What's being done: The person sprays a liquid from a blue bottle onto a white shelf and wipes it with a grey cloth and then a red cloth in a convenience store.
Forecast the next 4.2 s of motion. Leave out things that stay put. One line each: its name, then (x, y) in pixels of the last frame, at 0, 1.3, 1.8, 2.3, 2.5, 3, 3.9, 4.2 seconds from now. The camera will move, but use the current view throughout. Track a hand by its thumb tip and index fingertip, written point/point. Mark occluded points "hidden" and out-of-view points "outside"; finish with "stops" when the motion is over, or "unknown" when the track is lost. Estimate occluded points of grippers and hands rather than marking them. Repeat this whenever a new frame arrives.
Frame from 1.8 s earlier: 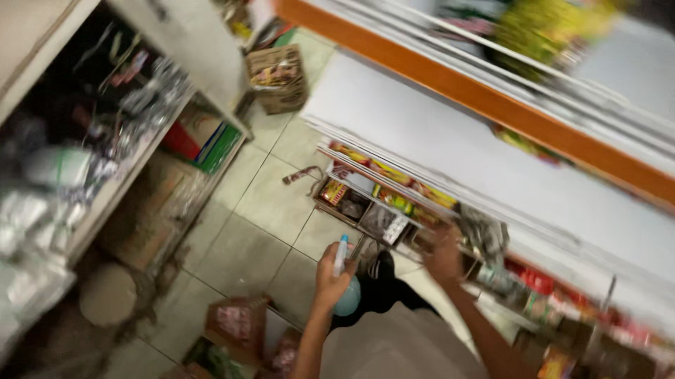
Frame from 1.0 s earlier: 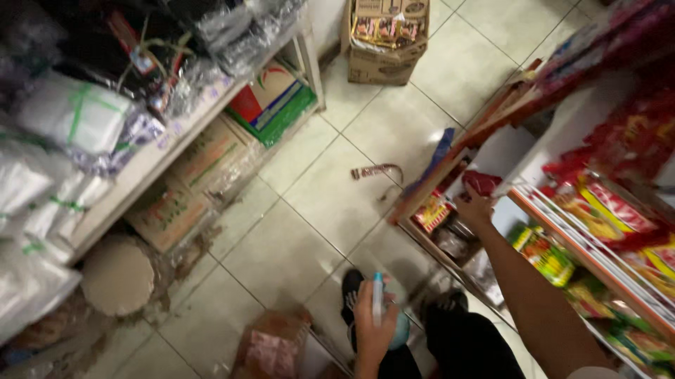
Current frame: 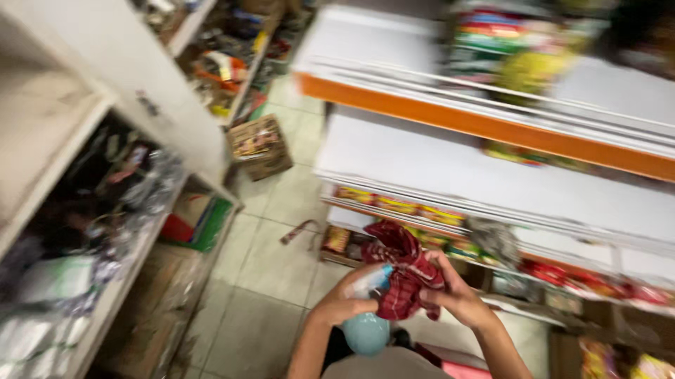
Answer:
blue spray bottle: (367, 318) (523, 202) (425, 155) stops
red checked cloth: (403, 270) (538, 290) (542, 292) (526, 284) (496, 292) (535, 265) (542, 260) (576, 256)
left hand: (378, 307)/(387, 266) (515, 222)/(578, 199) (428, 150)/(429, 124) (457, 244)/(446, 226) (507, 283)/(499, 269) (531, 277)/(523, 241) (499, 232)/(499, 218) (548, 235)/(545, 223)
right hand: (421, 297)/(421, 262) (574, 291)/(555, 279) (585, 292)/(563, 277) (570, 282)/(546, 268) (536, 270)/(520, 263) (537, 275)/(536, 259) (589, 288)/(597, 283) (615, 281)/(626, 260)

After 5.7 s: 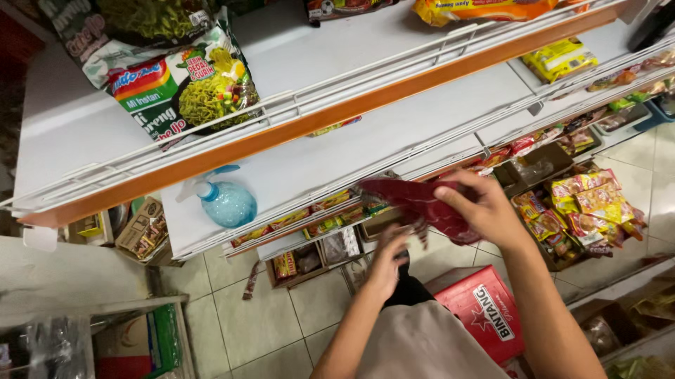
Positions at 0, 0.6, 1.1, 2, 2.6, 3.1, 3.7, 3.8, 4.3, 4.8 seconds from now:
red checked cloth: (422, 205) (428, 212) (452, 217) (421, 233) (414, 209) (417, 201) (392, 242) (389, 247) (397, 241) (429, 220)
left hand: (403, 234)/(398, 225) (380, 230)/(386, 218) (448, 228)/(431, 213) (364, 238)/(360, 232) (308, 218)/(307, 220) (293, 201)/(300, 200) (385, 219)/(389, 209) (384, 222)/(388, 212) (390, 234)/(381, 228) (371, 232)/(363, 227)
right hand: (440, 194)/(438, 192) (513, 183)/(508, 178) (446, 183)/(448, 179) (471, 213)/(474, 199) (514, 197)/(517, 192) (545, 160)/(543, 159) (400, 219)/(402, 205) (404, 217)/(405, 202) (407, 230)/(403, 219) (483, 206)/(479, 196)

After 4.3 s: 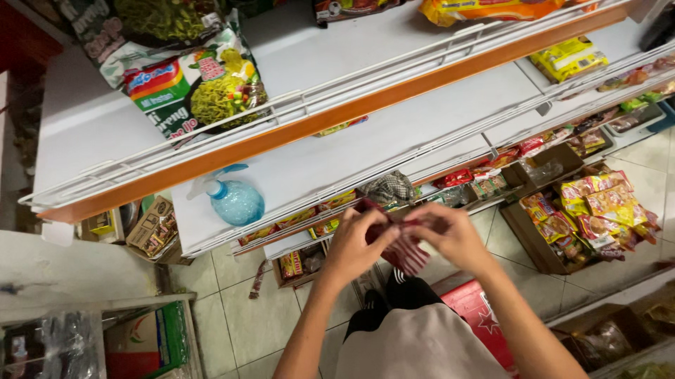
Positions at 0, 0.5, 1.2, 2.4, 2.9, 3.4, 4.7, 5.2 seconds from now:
red checked cloth: (401, 242) (432, 221) (410, 240) (399, 224) (401, 232) (315, 160) (444, 116) (486, 103)
left hand: (394, 235)/(385, 229) (374, 233)/(366, 228) (379, 237)/(374, 222) (421, 251)/(404, 210) (387, 230)/(381, 214) (308, 199)/(304, 182) (364, 169)/(356, 151) (353, 172)/(347, 152)
right hand: (411, 231)/(407, 219) (487, 207)/(482, 197) (459, 226)/(455, 221) (408, 221)/(407, 210) (408, 231)/(402, 213) (314, 188)/(294, 156) (434, 119)/(430, 115) (469, 102)/(469, 98)

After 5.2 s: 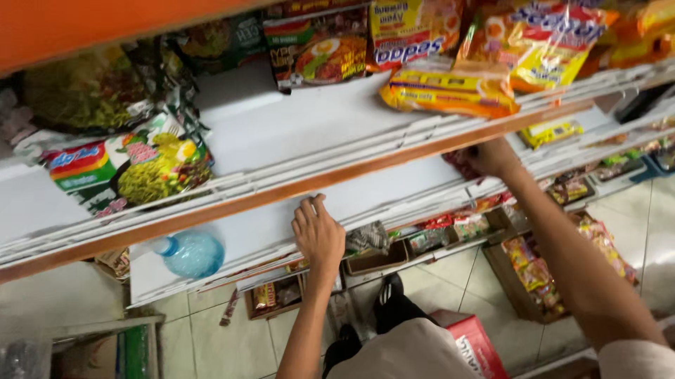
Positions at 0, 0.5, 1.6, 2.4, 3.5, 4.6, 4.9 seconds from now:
red checked cloth: (464, 161) (418, 166) (375, 187) (355, 195) (451, 168) (444, 173) (487, 160)
left hand: (323, 219)/(319, 198) (324, 213)/(317, 197) (338, 208)/(330, 198) (289, 222)/(278, 212) (276, 220)/(262, 212) (290, 223)/(286, 216) (286, 222)/(283, 214)
right hand: (448, 158)/(449, 154) (409, 175)/(404, 169) (365, 203)/(364, 195) (354, 212)/(350, 200) (442, 166)/(442, 164) (430, 163)/(433, 152) (482, 154)/(480, 150)

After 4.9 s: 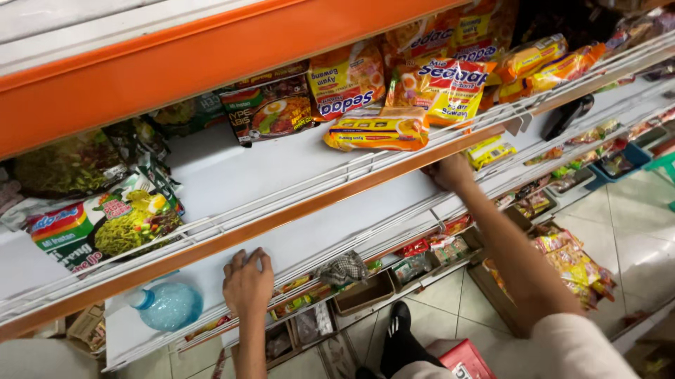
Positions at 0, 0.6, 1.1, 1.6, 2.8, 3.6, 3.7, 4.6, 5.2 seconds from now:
blue spray bottle: (167, 305) (167, 305) (167, 305) (167, 305) (167, 305) (167, 305) (167, 305) (167, 305) (174, 319)
red checked cloth: (436, 172) (412, 181) (342, 208) (335, 206) (386, 193) (376, 199) (358, 212) (271, 269) (256, 274)
left hand: (261, 256)/(259, 250) (263, 254)/(260, 256) (259, 254)/(256, 255) (261, 256)/(257, 255) (259, 255)/(258, 259) (264, 251)/(258, 257) (265, 251)/(258, 256) (253, 280)/(241, 271) (189, 303)/(170, 284)
right hand: (429, 167)/(428, 164) (403, 184)/(402, 182) (336, 223)/(331, 219) (330, 210)/(330, 206) (387, 201)/(379, 191) (377, 218)/(371, 215) (362, 228)/(356, 227) (271, 288)/(263, 287) (259, 277)/(253, 278)

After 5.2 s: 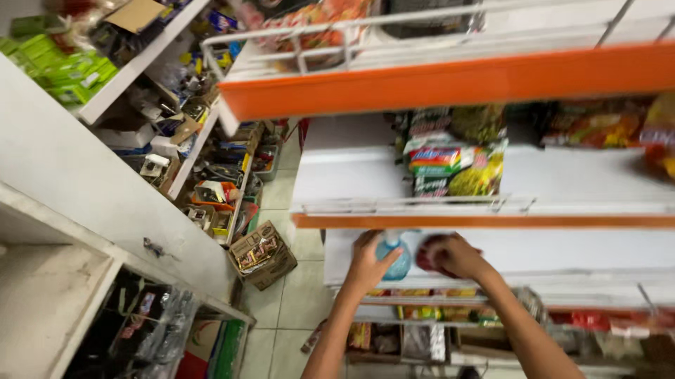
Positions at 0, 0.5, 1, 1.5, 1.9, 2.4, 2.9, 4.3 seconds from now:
blue spray bottle: (392, 257) (365, 275) (307, 314) (245, 226) (239, 235) (239, 275) (249, 258) (247, 259)
red checked cloth: (436, 256) (438, 288) (360, 335) (414, 248) (345, 182) (363, 169) (367, 181) (320, 176)
left hand: (400, 250)/(388, 228) (380, 280)/(371, 256) (333, 289)/(327, 250) (289, 197)/(309, 166) (272, 197)/(280, 157) (259, 239)/(261, 200) (266, 223)/(266, 182) (262, 222)/(267, 184)
right hand: (437, 260)/(432, 258) (449, 282)/(450, 272) (355, 329)/(360, 297) (416, 262)/(421, 218) (339, 201)/(343, 163) (359, 174)/(345, 170) (368, 174)/(349, 183) (322, 178)/(314, 183)

